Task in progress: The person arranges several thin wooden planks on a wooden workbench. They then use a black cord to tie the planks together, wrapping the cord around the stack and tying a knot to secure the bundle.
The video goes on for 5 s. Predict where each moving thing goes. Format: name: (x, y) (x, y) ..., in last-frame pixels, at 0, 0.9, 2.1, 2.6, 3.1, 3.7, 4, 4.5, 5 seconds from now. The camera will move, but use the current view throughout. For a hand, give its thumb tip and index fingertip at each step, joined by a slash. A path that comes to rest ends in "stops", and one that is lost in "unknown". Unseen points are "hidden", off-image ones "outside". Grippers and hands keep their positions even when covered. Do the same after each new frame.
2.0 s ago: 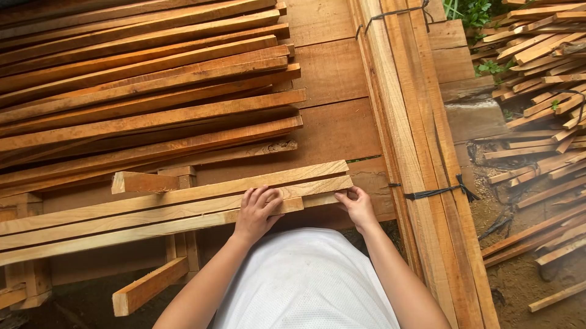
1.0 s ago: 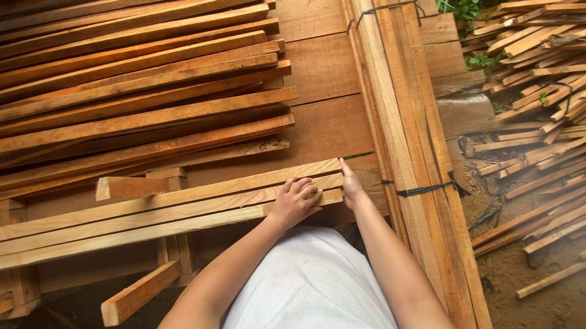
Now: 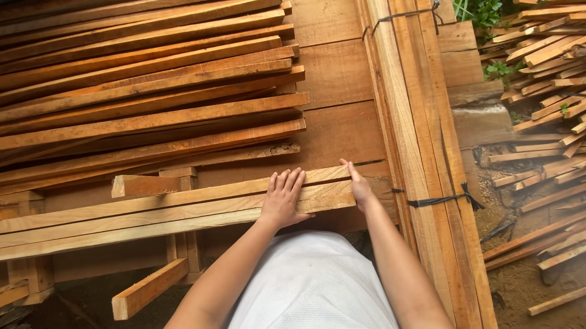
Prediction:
bundle of pale thin wooden planks: (156, 212) (155, 212) (158, 213) (139, 214) (130, 216) (140, 219) (138, 218) (132, 221) (68, 226)
left hand: (308, 217)/(303, 172) (307, 217)/(303, 173) (286, 217)/(268, 166) (270, 216)/(264, 172) (274, 217)/(266, 172) (277, 216)/(268, 175) (277, 216)/(268, 174) (270, 198)/(258, 175) (203, 219)/(204, 207)
right hand: (352, 160)/(342, 160) (357, 156)/(345, 161) (349, 162)/(348, 170) (286, 214)/(294, 169) (342, 163)/(356, 161) (350, 165)/(351, 161) (351, 166)/(344, 156) (336, 165)/(344, 150) (213, 209)/(217, 182)

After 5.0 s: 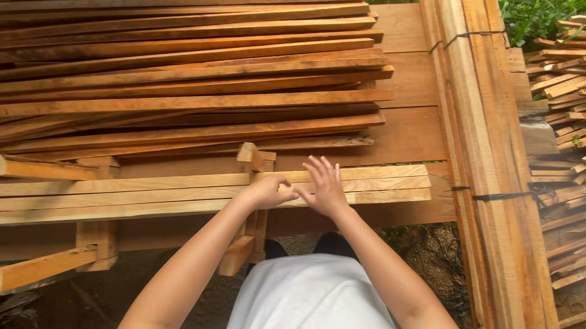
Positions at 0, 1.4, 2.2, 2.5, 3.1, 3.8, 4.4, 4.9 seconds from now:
bundle of pale thin wooden planks: (165, 196) (155, 194) (151, 197) (146, 196) (123, 205) (130, 204) (137, 202) (120, 200)
left hand: (295, 197)/(288, 188) (218, 214)/(211, 172) (222, 214)/(212, 172) (229, 219)/(216, 173) (149, 232)/(142, 177) (149, 225)/(146, 178) (154, 221)/(149, 183) (141, 213)/(131, 202)
right hand: (296, 190)/(303, 164) (293, 211)/(293, 168) (295, 210)/(293, 167) (279, 206)/(287, 170) (162, 227)/(173, 175) (164, 225)/(163, 178) (184, 219)/(162, 179) (146, 198)/(165, 178)

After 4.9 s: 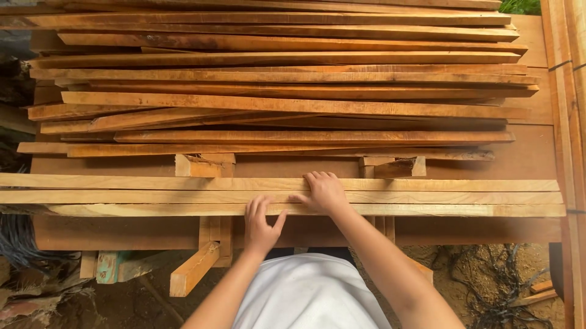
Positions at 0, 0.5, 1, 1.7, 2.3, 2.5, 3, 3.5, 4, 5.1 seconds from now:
bundle of pale thin wooden planks: (266, 196) (266, 196) (265, 190) (265, 194) (261, 197) (265, 196) (265, 197) (264, 195) (256, 194) (254, 196)
left hand: (288, 211)/(276, 200) (253, 189)/(263, 192) (259, 183)/(267, 194) (257, 178)/(271, 190) (258, 181)/(268, 196) (260, 183)/(270, 195) (251, 187)/(266, 195) (267, 186)/(271, 196) (263, 184)/(264, 194) (279, 222)/(265, 174)
right hand: (293, 197)/(305, 177) (280, 189)/(298, 183) (281, 183)/(299, 177) (280, 187)/(299, 179) (306, 219)/(299, 175) (306, 219)/(301, 175) (305, 221)/(302, 175) (290, 196)/(303, 175) (271, 189)/(286, 183) (307, 222)/(316, 175)

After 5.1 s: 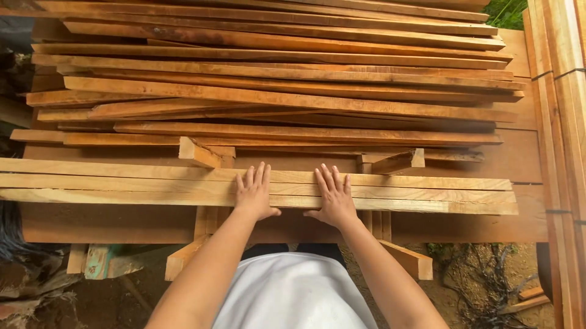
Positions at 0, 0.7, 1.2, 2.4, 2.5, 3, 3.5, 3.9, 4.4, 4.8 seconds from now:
left hand: (278, 214)/(267, 167) (249, 201)/(260, 171) (248, 211)/(266, 166) (245, 186)/(241, 198) (245, 187)/(240, 200) (314, 201)/(311, 207) (338, 194)/(335, 199) (310, 203)/(308, 190) (294, 204)/(277, 171) (240, 209)/(234, 180)
right hand: (306, 216)/(317, 170) (332, 217)/(324, 171) (328, 214)/(323, 169) (258, 185)/(268, 178) (258, 184)/(268, 177) (324, 166)/(338, 177) (333, 161)/(345, 176) (316, 190)/(331, 170) (308, 213)/(322, 174) (279, 207)/(289, 178)

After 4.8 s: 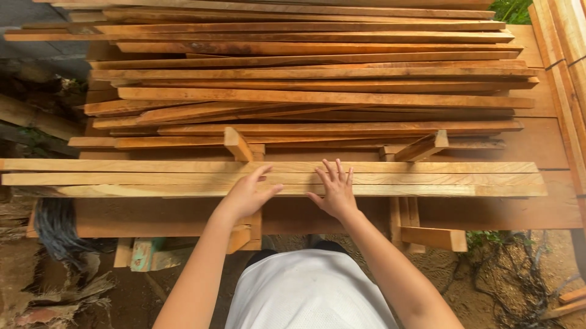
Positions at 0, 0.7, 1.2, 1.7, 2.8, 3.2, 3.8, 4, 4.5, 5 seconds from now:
bundle of pale thin wooden planks: (275, 179) (276, 180) (276, 181) (273, 182) (263, 182) stops
black cord: hidden hidden hidden hidden hidden hidden (76, 215) (84, 222) (90, 201) (218, 174)
left hand: (279, 189)/(272, 167) (237, 196)/(219, 178) (237, 196)/(220, 177) (239, 197)/(220, 177) (123, 214)/(118, 193) (58, 225)/(64, 219) (73, 222)/(75, 215) (84, 221)/(82, 216) (86, 220)/(86, 217) (144, 206)/(150, 207)
right hand: (308, 197)/(317, 170) (278, 207)/(289, 168) (278, 205)/(290, 167) (281, 208)/(291, 169) (125, 217)/(132, 185) (75, 227)/(77, 219) (82, 212)/(90, 212) (88, 212)/(97, 208) (84, 197)/(97, 204) (201, 152)/(198, 147)

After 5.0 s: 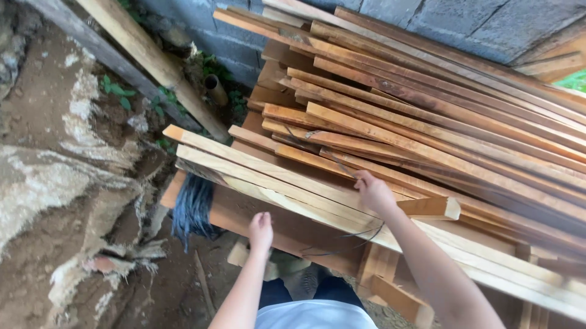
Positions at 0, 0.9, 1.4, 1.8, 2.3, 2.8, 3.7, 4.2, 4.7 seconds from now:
black cord: (368, 212) (356, 223) (385, 233) (371, 240) (359, 195) (354, 200) (346, 197) (362, 202) (345, 195)
left hand: (270, 213)/(268, 214) (314, 225)/(323, 226) (345, 251)/(352, 251) (372, 230)/(373, 226) (360, 205)/(366, 215) (353, 208)/(362, 217) (343, 201)/(360, 205) (351, 216)/(350, 228) (368, 198)/(366, 192)
right hand: (358, 184)/(352, 177) (335, 196)/(351, 194) (366, 195)/(361, 196) (389, 215)/(376, 209) (371, 210)/(362, 198) (361, 205)/(356, 202) (369, 197)/(358, 189) (367, 192)/(360, 194) (361, 213)/(360, 215)

